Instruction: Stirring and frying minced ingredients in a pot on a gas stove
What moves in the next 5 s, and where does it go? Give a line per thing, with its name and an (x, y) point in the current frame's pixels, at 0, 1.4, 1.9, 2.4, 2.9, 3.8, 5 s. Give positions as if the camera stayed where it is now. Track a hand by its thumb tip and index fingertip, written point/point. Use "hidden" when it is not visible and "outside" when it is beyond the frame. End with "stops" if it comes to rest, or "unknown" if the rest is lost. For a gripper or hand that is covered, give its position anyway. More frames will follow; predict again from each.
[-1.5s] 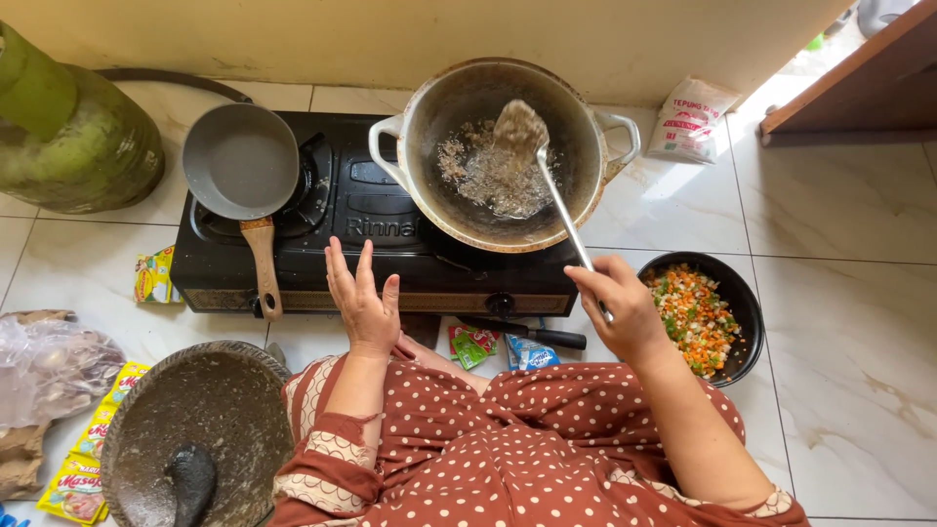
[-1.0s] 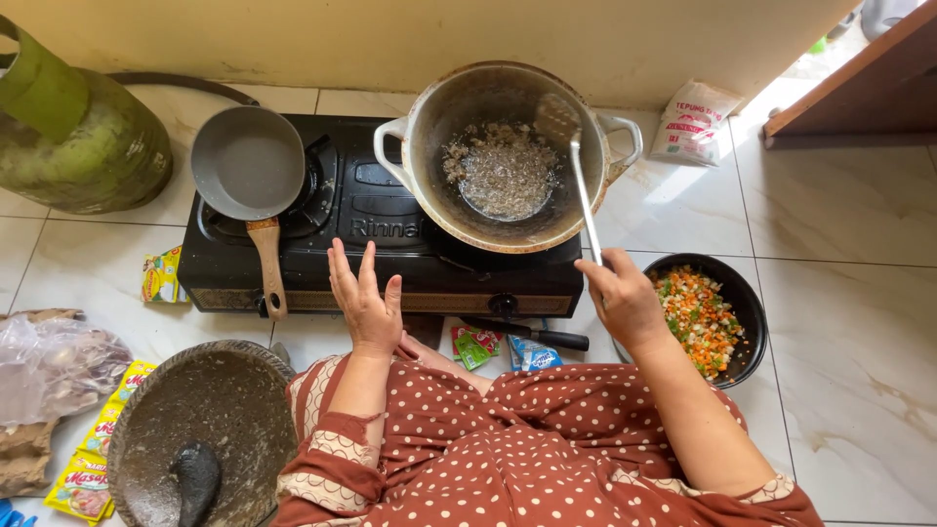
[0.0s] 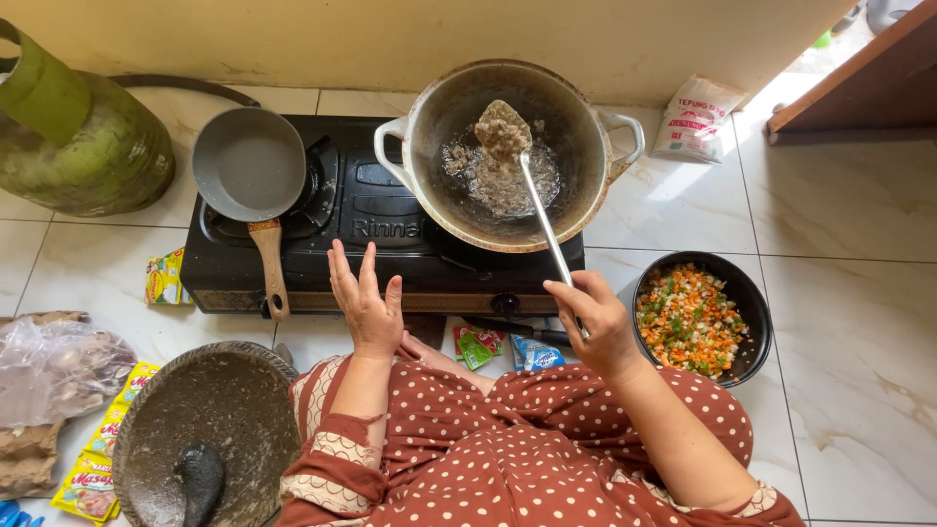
long-handled metal spatula: (537, 205) (525, 219) (536, 211) (550, 204) (548, 195) (549, 229) (539, 214)
right hand: (560, 298)/(547, 282) (558, 282)/(546, 268) (558, 290)/(542, 277) (562, 253)/(550, 247) (556, 239)/(547, 233) (590, 253)/(580, 254) (568, 269)/(553, 264)

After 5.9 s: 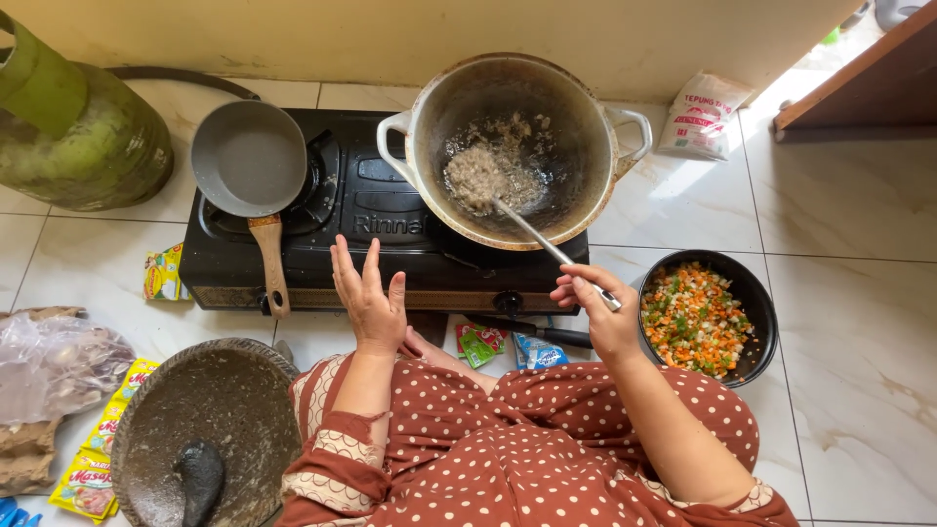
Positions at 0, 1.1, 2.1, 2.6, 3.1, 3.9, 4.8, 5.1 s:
long-handled metal spatula: (527, 227) (552, 214) (541, 221) (541, 224) (523, 218) (544, 224) (596, 220) (573, 202)
right hand: (577, 278)/(563, 270) (575, 299)/(559, 289) (566, 287)/(558, 270) (595, 240)/(581, 237) (558, 246)/(547, 239) (598, 240)/(582, 237) (679, 229)/(649, 222) (636, 230)/(625, 214)

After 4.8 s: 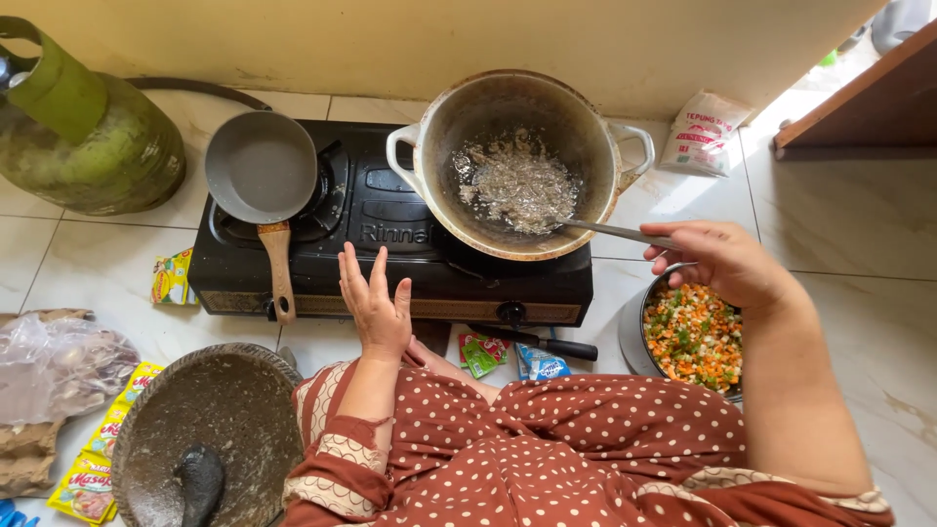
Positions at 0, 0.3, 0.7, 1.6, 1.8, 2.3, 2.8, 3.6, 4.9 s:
long-handled metal spatula: (597, 228) (574, 212) (540, 223) (556, 199) (536, 224) (530, 215) (552, 183) (586, 168) (593, 187)
right hand: (678, 237)/(649, 231) (636, 239)/(625, 223) (594, 251)/(583, 244) (597, 239)/(584, 221) (588, 254)/(578, 242) (579, 256)/(567, 241) (622, 259)/(594, 234) (618, 237)/(611, 211) (628, 256)/(621, 230)

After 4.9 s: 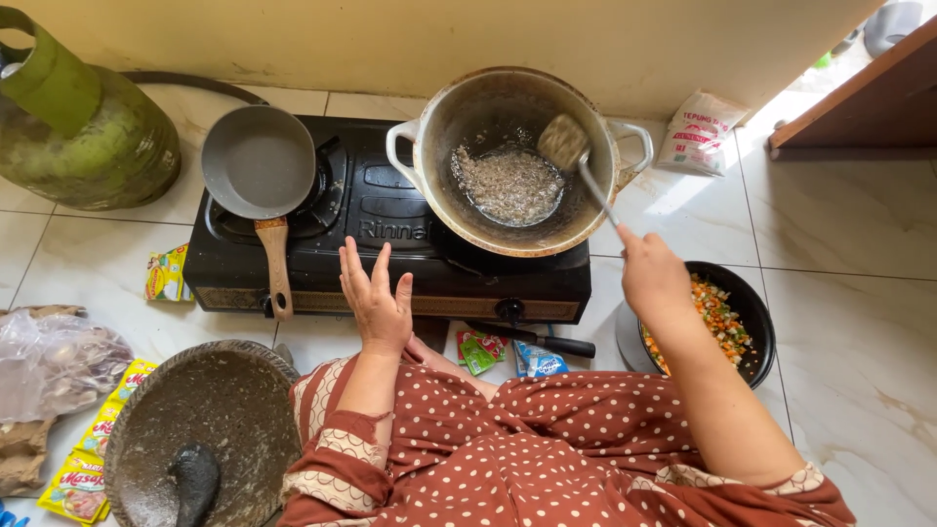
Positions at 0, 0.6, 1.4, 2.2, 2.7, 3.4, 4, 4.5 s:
long-handled metal spatula: (593, 186) (532, 203) (538, 218) (526, 204) (529, 216) (558, 202) (566, 188) (563, 192)
right hand: (627, 255)/(620, 230) (586, 271)/(576, 245) (588, 275)/(578, 256) (575, 241)/(562, 227) (579, 247)/(565, 234) (590, 240)/(585, 227) (604, 231)/(590, 212) (603, 231)/(593, 219)

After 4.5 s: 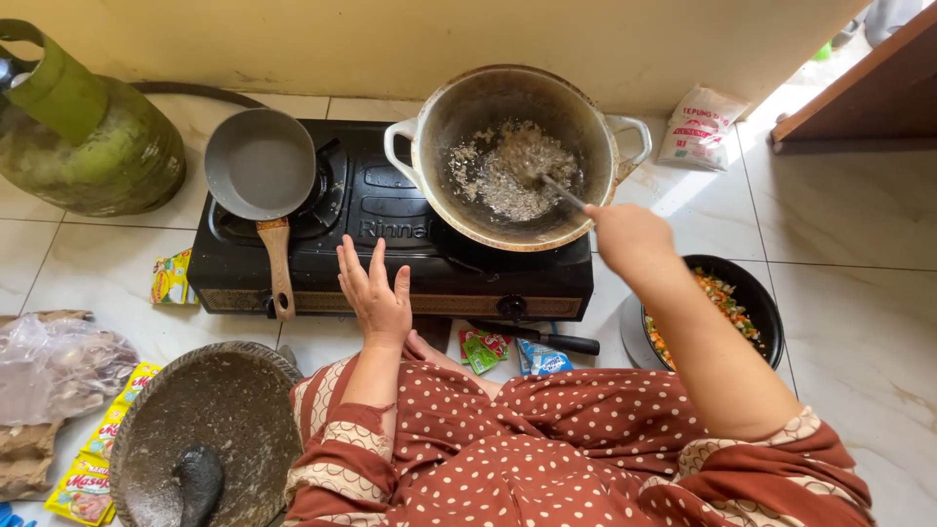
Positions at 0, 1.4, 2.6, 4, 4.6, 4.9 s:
long-handled metal spatula: (559, 189) (579, 185) (596, 180) (506, 221) (505, 216) (499, 196)
right hand: (599, 227)/(590, 215) (616, 249)/(608, 226) (632, 247)/(622, 224) (576, 264)/(557, 248) (557, 261)/(542, 244) (550, 249)/(536, 228)

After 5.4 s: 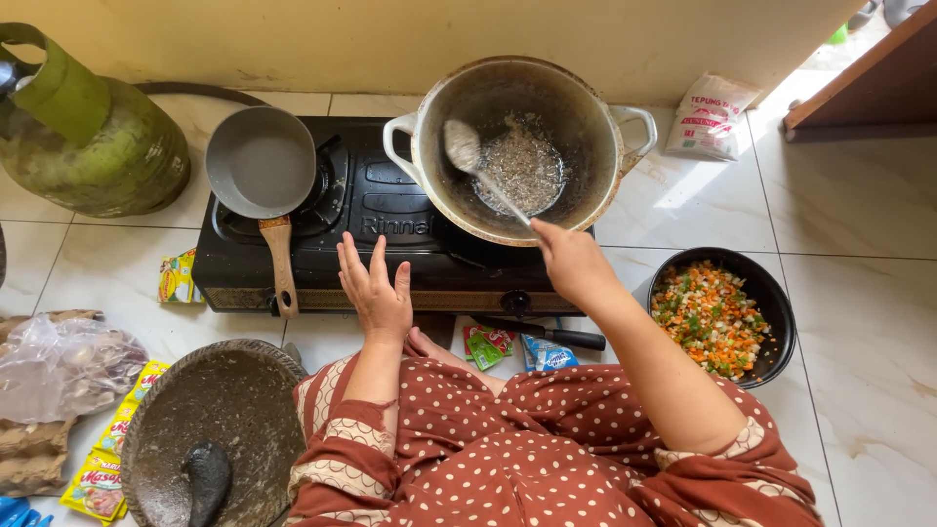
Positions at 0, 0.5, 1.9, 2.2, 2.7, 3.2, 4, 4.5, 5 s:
long-handled metal spatula: (498, 192) (534, 205) (533, 216) (580, 179) (594, 198) (553, 217) (586, 198) (576, 154) (542, 215)
right hand: (543, 243)/(532, 224) (581, 255)/(571, 237) (598, 250)/(583, 237) (620, 226)/(604, 204) (643, 223)/(633, 216) (619, 244)/(606, 235) (620, 238)/(613, 217) (622, 224)/(612, 200) (594, 260)/(588, 244)

